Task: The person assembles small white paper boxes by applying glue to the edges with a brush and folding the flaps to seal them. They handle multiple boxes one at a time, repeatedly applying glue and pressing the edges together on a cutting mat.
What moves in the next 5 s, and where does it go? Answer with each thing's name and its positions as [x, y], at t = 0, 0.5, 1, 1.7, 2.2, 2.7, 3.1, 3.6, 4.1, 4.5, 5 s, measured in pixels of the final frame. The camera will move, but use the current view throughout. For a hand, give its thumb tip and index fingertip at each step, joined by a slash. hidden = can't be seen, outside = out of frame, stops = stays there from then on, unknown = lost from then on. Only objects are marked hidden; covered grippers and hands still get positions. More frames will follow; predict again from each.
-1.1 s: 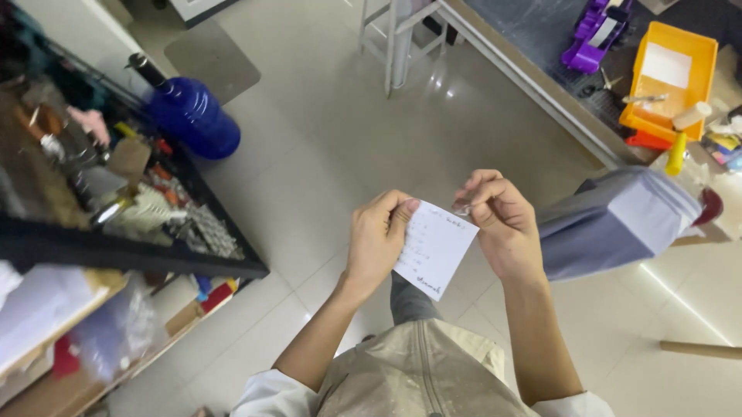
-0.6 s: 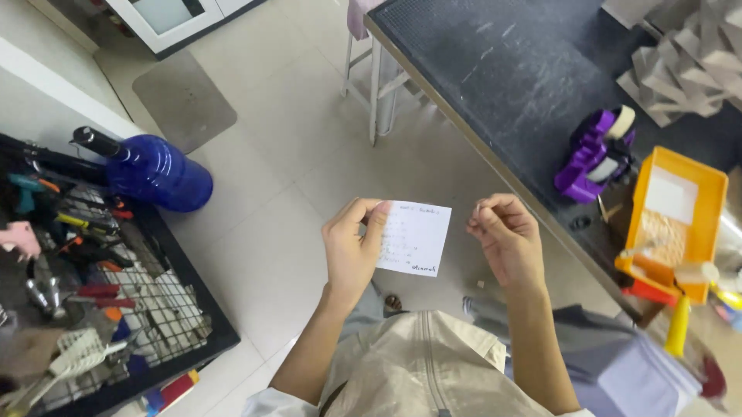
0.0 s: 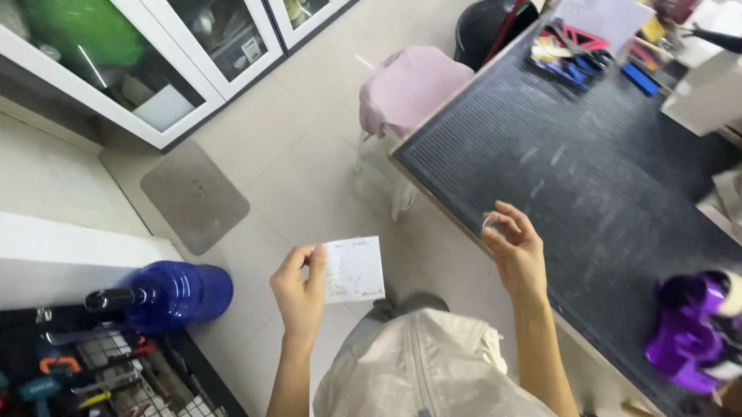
white handwritten paper note: [351, 270] [310, 150] [308, 132] [441, 185] [735, 297] [709, 269] [739, 308] outside outside outside outside
small piece of clear tape: [492, 222] [483, 133] [556, 270] outside hidden hidden hidden hidden hidden hidden hidden
left hand: [320, 245]/[325, 254] [282, 132]/[288, 145] [281, 112]/[285, 125] [437, 154]/[431, 158] outside/[727, 262] [722, 233]/[705, 237] outside/[733, 273] outside outside outside outside
right hand: [484, 230]/[500, 204] [478, 137]/[489, 129] [585, 280]/[589, 283] outside outside outside outside outside outside outside outside

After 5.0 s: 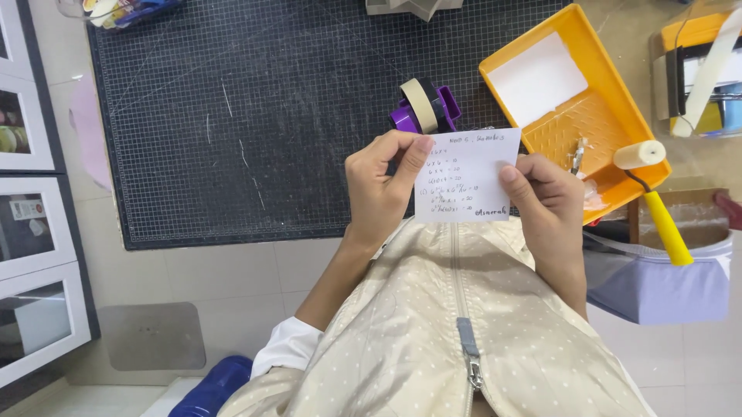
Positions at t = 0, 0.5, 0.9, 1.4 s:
white handwritten paper note: [465, 176] [468, 177] [465, 174] [244, 63]
left hand: [429, 137]/[433, 156] [432, 137]/[436, 157] [430, 141]/[433, 152] [234, 84]/[229, 88]
right hand: [507, 167]/[498, 186] [508, 166]/[498, 187] [503, 165]/[498, 184] [531, 198]/[522, 196]

